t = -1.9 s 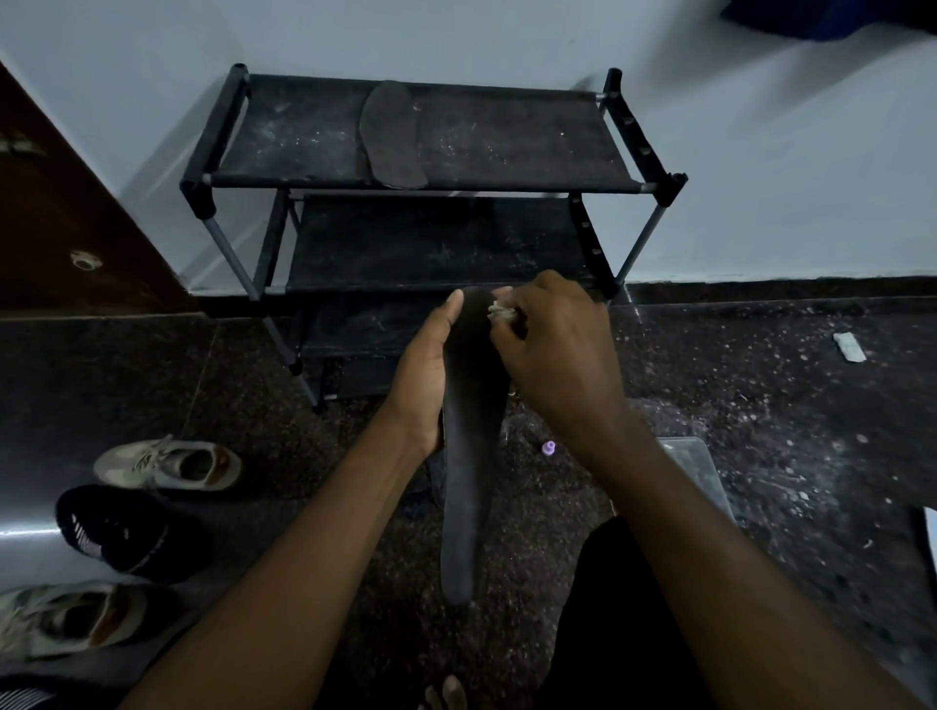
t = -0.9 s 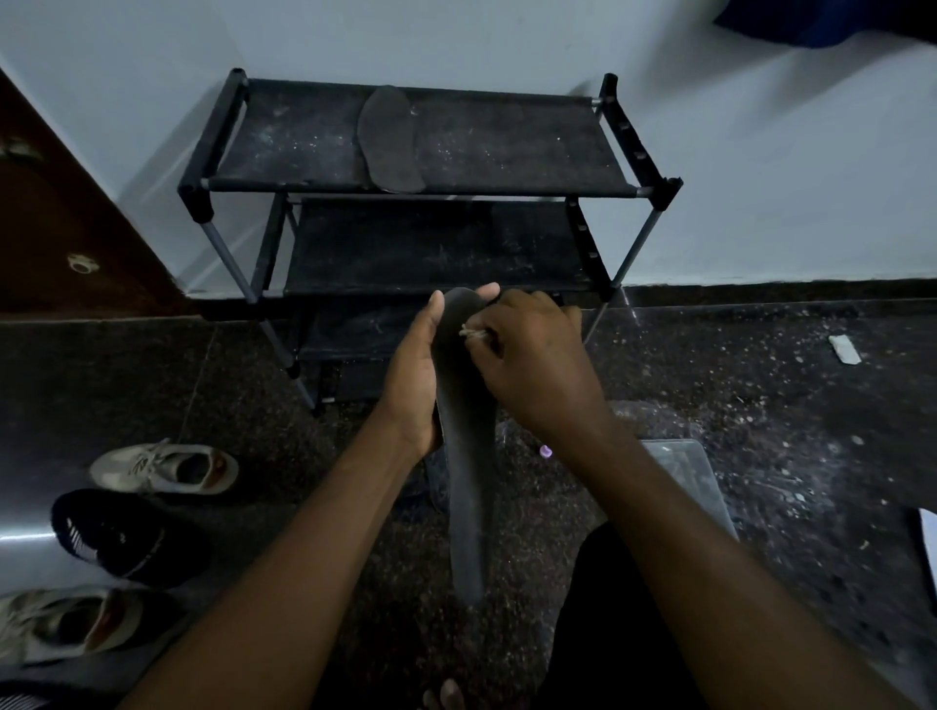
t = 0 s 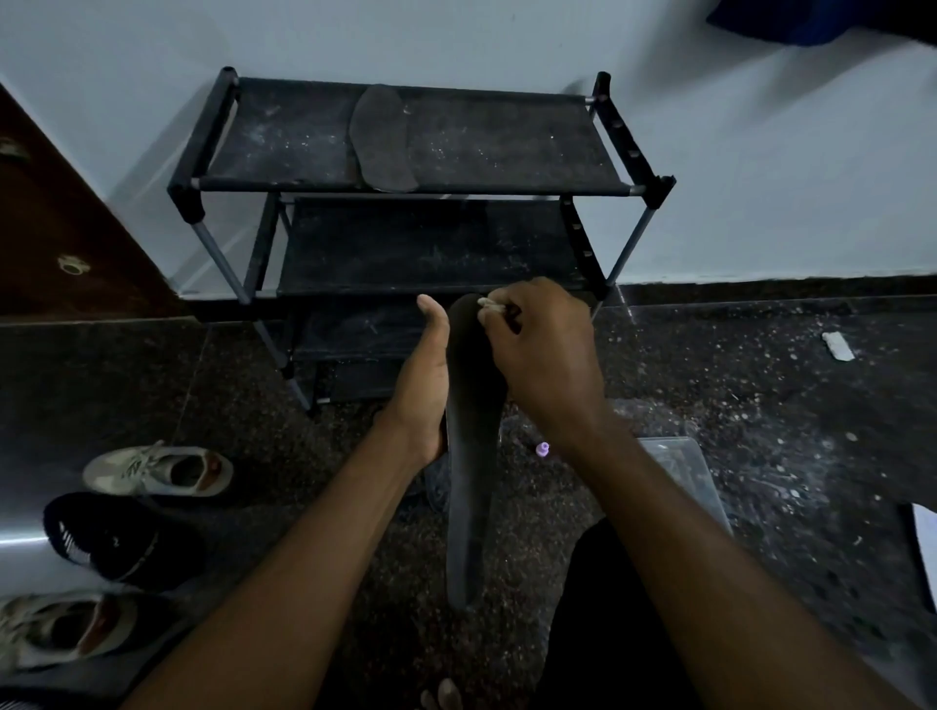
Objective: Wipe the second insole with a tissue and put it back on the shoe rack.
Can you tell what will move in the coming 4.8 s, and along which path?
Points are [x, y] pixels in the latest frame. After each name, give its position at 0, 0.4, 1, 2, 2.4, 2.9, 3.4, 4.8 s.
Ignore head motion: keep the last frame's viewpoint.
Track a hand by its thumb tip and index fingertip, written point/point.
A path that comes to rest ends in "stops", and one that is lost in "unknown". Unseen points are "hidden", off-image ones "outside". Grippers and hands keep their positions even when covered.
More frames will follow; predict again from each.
plain grey insole: [473, 442] [462, 446] [457, 441] [440, 414] [444, 402] [483, 358] [490, 357] [597, 442]
small crumpled tissue: [489, 305] [452, 330] [492, 308] [463, 355] [468, 358] [523, 325] [531, 320] [665, 516]
left hand: [427, 298]/[501, 320] [416, 300]/[491, 318] [447, 296]/[517, 319] [379, 289]/[440, 291] [393, 283]/[446, 301] [466, 342]/[478, 337] [474, 349]/[480, 350] [587, 432]/[584, 435]
right hand: [489, 306]/[489, 303] [455, 333]/[445, 319] [494, 306]/[487, 300] [465, 358]/[461, 351] [468, 355]/[464, 353] [516, 323]/[511, 324] [522, 320]/[517, 318] [658, 527]/[665, 527]

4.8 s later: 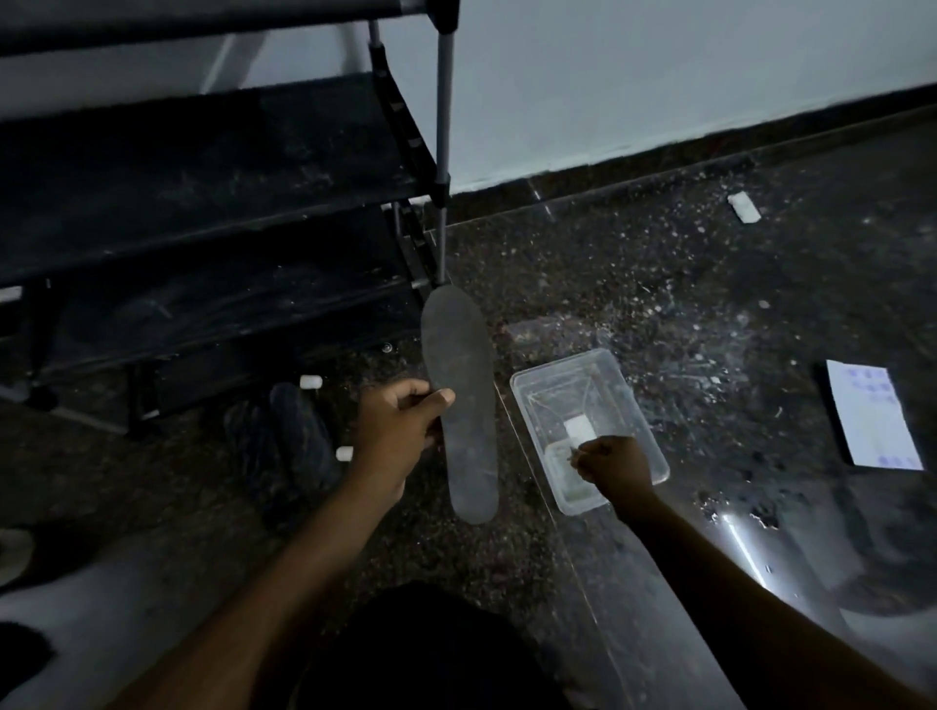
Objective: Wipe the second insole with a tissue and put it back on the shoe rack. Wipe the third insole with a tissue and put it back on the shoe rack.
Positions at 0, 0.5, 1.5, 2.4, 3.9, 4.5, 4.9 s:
plain grey insole: [467, 401] [472, 410] [344, 238] outside outside stops
small crumpled tissue: [574, 460] [568, 458] [538, 474] hidden hidden hidden hidden
left hand: [448, 394]/[447, 398] [457, 398]/[450, 398] [300, 235]/[287, 217] outside [100, 301]/[84, 282] [214, 461]/[206, 460] [259, 494]/[250, 497]
right hand: [572, 469]/[577, 469] [570, 458]/[567, 458] [392, 233]/[392, 219] outside [168, 290]/[167, 265] [268, 441]/[267, 446] [274, 478]/[282, 468]

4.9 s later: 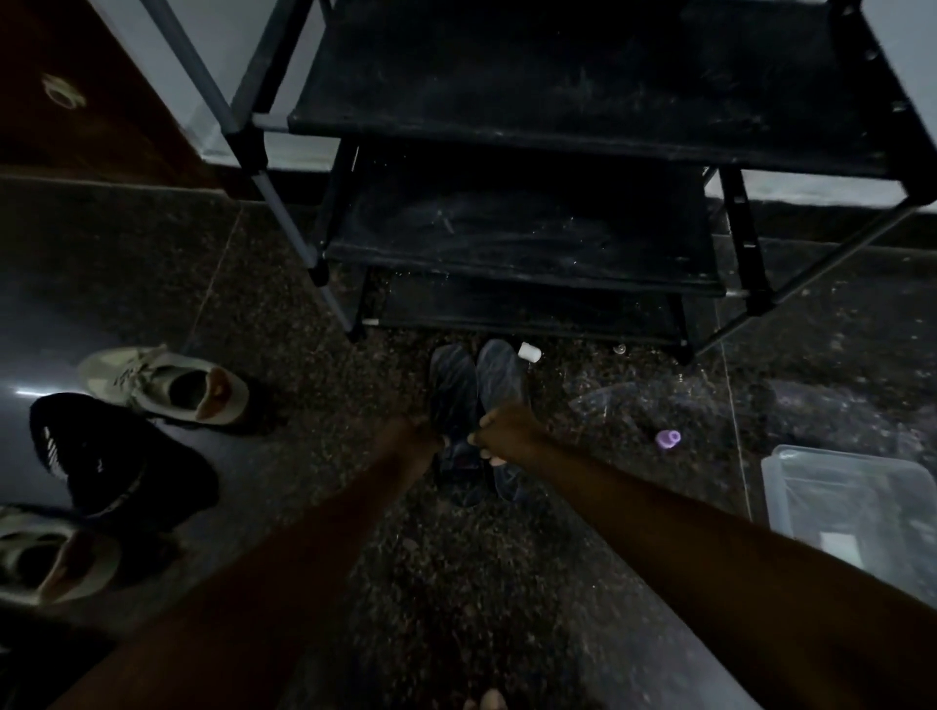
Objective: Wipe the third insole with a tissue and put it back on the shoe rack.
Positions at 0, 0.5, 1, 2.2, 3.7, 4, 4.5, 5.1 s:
small crumpled tissue: hidden hidden hidden hidden [835, 550] [892, 447] outside [845, 373]
black insole with grey streaks: [455, 420] [456, 417] [495, 398] [812, 443] [851, 464] [879, 415] outside [671, 56]
left hand: [446, 447]/[434, 446] [445, 447]/[442, 446] [472, 435]/[460, 421] [794, 424]/[821, 456] [802, 396]/[854, 493] [802, 316]/[869, 421] [749, 89]/outside [635, 131]/[806, 181]
right hand: [475, 441]/[481, 433] [471, 442]/[480, 442] [508, 413]/[515, 412] [897, 481]/[886, 492] [860, 561]/[856, 564] [921, 455]/[906, 461] outside [830, 403]/[826, 328]

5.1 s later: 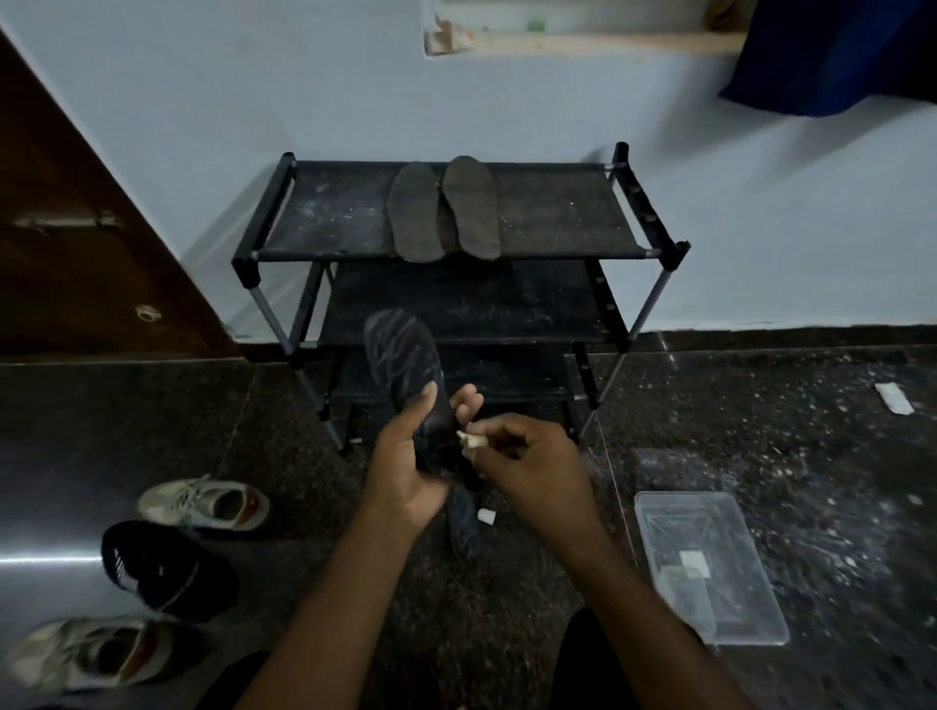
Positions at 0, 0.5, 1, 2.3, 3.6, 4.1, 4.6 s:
small crumpled tissue: [471, 439] [459, 443] [446, 470] [445, 468] [452, 487] [472, 479] [458, 468]
black insole with grey streaks: [422, 392] [431, 372] [426, 371] [445, 374] [445, 376] [441, 375] [458, 378]
left hand: [433, 388]/[475, 394] [397, 370]/[475, 382] [402, 367]/[470, 380] [420, 369]/[487, 384] [424, 367]/[496, 385] [417, 367]/[484, 383] [434, 370]/[502, 383]
right hand: [473, 446]/[468, 430] [460, 450]/[458, 428] [451, 469]/[442, 460] [450, 465]/[442, 460] [458, 483]/[449, 483] [473, 476]/[468, 477] [465, 463]/[456, 466]

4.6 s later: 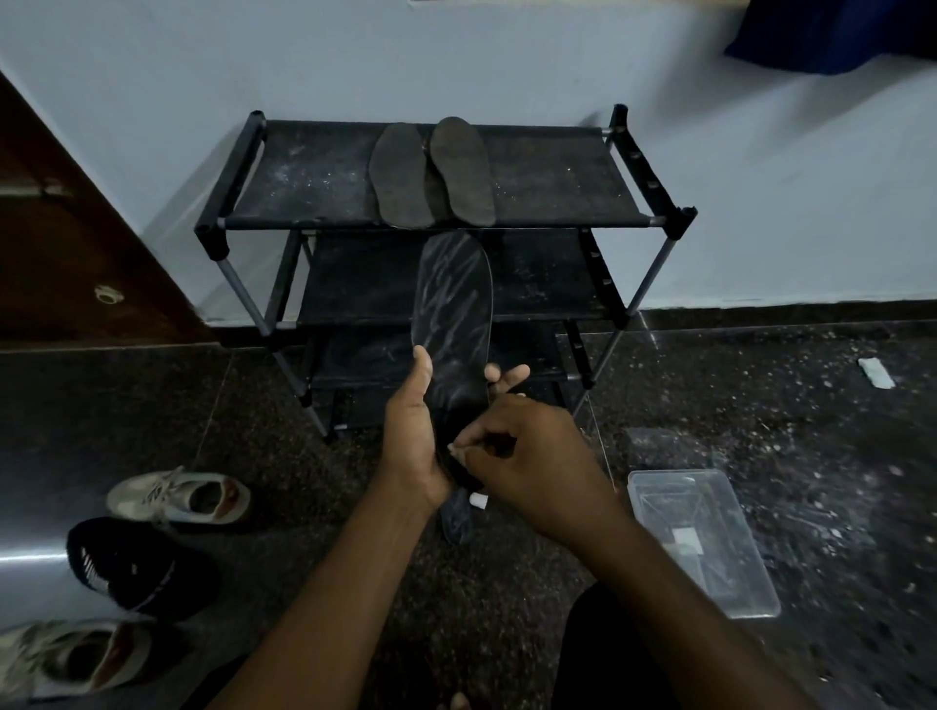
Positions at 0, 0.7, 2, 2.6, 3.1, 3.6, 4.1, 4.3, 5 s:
small crumpled tissue: [457, 452] [467, 439] [440, 432] [465, 430] [484, 422] [479, 424] [483, 417] [461, 412] [468, 406]
black insole with grey streaks: [454, 354] [454, 359] [454, 346] [452, 355] [462, 350] [464, 354] [465, 352] [475, 359] [484, 361]
right hand: [464, 446]/[454, 450] [477, 438]/[470, 439] [452, 430]/[442, 430] [472, 425]/[465, 427] [493, 419]/[481, 426] [489, 419]/[473, 424] [489, 411]/[479, 419] [476, 413]/[468, 426] [479, 404]/[469, 410]

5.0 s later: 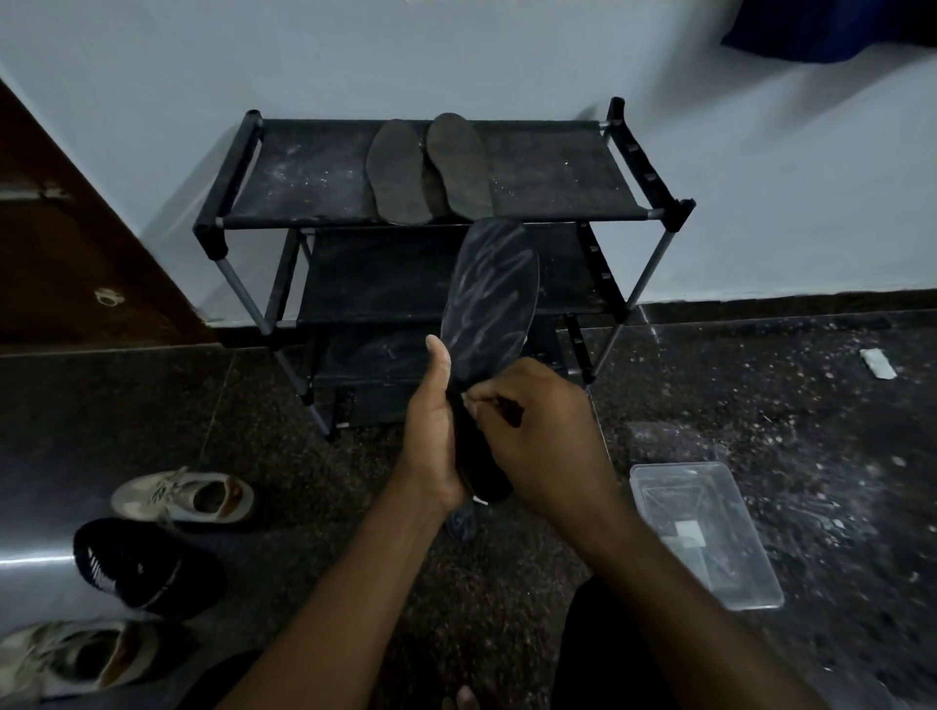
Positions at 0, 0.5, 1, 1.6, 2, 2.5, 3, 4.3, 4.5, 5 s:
small crumpled tissue: [468, 401] [455, 428] [468, 409] [454, 425] [457, 418] [456, 423] [442, 432] [469, 413] [449, 431] [471, 408]
black insole with grey streaks: [483, 356] [470, 355] [478, 358] [463, 359] [461, 354] [449, 365] [454, 378] [464, 380] stops
left hand: [433, 344]/[510, 360] [416, 342]/[509, 353] [434, 343]/[509, 350] [426, 341]/[524, 368] [421, 336]/[522, 365] [399, 336]/[497, 352] [400, 332]/[491, 344] [416, 334]/[508, 349] [415, 332]/[497, 350] [415, 330]/[509, 349]
right hand: [479, 398]/[469, 404] [468, 425]/[456, 426] [480, 407]/[470, 407] [465, 421]/[455, 424] [471, 414]/[459, 410] [465, 421]/[460, 417] [453, 428]/[441, 431] [480, 410]/[472, 416] [463, 430]/[453, 436] [482, 408]/[472, 415]

